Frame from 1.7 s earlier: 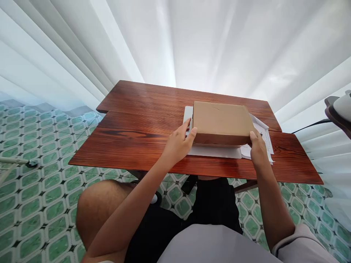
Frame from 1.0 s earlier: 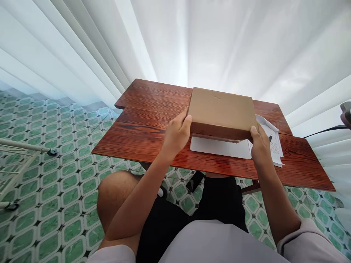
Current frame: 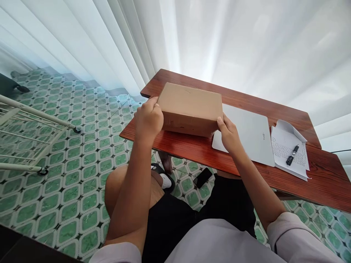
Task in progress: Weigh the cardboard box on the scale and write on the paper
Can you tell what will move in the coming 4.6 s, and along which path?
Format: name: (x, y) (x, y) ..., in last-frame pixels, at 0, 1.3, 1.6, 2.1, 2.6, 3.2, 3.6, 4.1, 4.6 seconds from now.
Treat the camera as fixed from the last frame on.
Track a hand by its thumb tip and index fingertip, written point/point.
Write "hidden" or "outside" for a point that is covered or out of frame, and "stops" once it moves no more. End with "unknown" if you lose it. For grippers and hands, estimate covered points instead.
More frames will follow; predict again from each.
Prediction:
brown cardboard box: (189, 109) (220, 115) stops
black pen: (292, 155) (292, 155) (292, 155) (290, 154) (284, 157) (289, 152) (299, 147) (314, 165) (312, 164)
left hand: (157, 105)/(166, 102) (165, 111)/(164, 85) (202, 117)/(214, 96) (264, 177)/(280, 172) (297, 194)/(300, 191) (296, 189)/(299, 183) (293, 188)/(297, 180) stops
right hand: (218, 117)/(213, 107) (231, 127)/(227, 114) (273, 137)/(267, 126) (304, 149)/(296, 146) (295, 149)/(288, 147) (303, 150)/(294, 146) (308, 146)/(307, 143) (297, 149)/(290, 152) (286, 151)/(290, 160)

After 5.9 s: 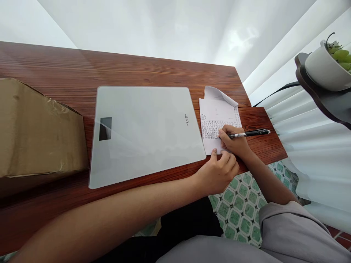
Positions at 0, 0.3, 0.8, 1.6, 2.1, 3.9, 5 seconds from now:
black pen: (245, 134) (245, 134) (245, 132) (239, 132) (237, 134) (214, 140) (214, 140)
left hand: (231, 173)/(232, 161) (232, 173)/(232, 162) (231, 173)/(232, 162) (229, 173)/(231, 161) (229, 173)/(228, 163) (17, 212)/(5, 245) unknown
right hand: (218, 130)/(224, 139) (218, 129)/(224, 139) (219, 130)/(223, 139) (237, 118)/(233, 113) (232, 121)/(227, 116) (246, 113)/(241, 119) outside/(56, 102)

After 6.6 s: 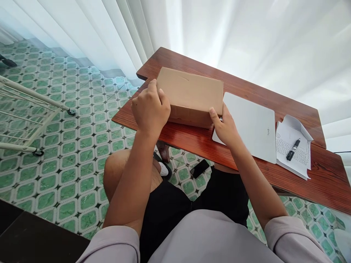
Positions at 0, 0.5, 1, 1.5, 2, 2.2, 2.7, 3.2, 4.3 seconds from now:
brown cardboard box: (189, 96) (192, 90) (207, 86) (234, 87) (265, 99) (274, 105) (287, 112) (278, 117) (266, 118)
left hand: (165, 88)/(157, 80) (169, 85)/(160, 65) (182, 83)/(174, 64) (206, 87)/(200, 68) (233, 102)/(235, 82) (241, 108)/(245, 88) (247, 105)/(255, 99) (243, 106)/(251, 102) (236, 101)/(243, 98)
right hand: (209, 107)/(214, 93) (214, 106)/(219, 93) (231, 106)/(233, 94) (258, 111)/(260, 96) (290, 125)/(290, 112) (298, 132)/(301, 117) (308, 140)/(315, 125) (305, 137)/(302, 126) (312, 136)/(309, 125)

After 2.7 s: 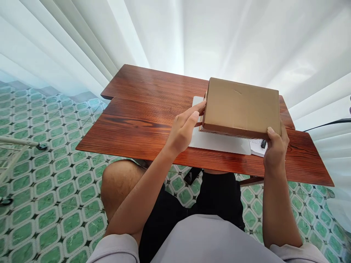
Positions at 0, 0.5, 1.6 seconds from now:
brown cardboard box: (241, 108) (237, 113) (233, 115)
left hand: (198, 111)/(209, 101) (198, 111)/(208, 105) (191, 108)/(200, 102)
right hand: (267, 129)/(271, 113) (264, 127)/(262, 116) (272, 124)/(269, 114)

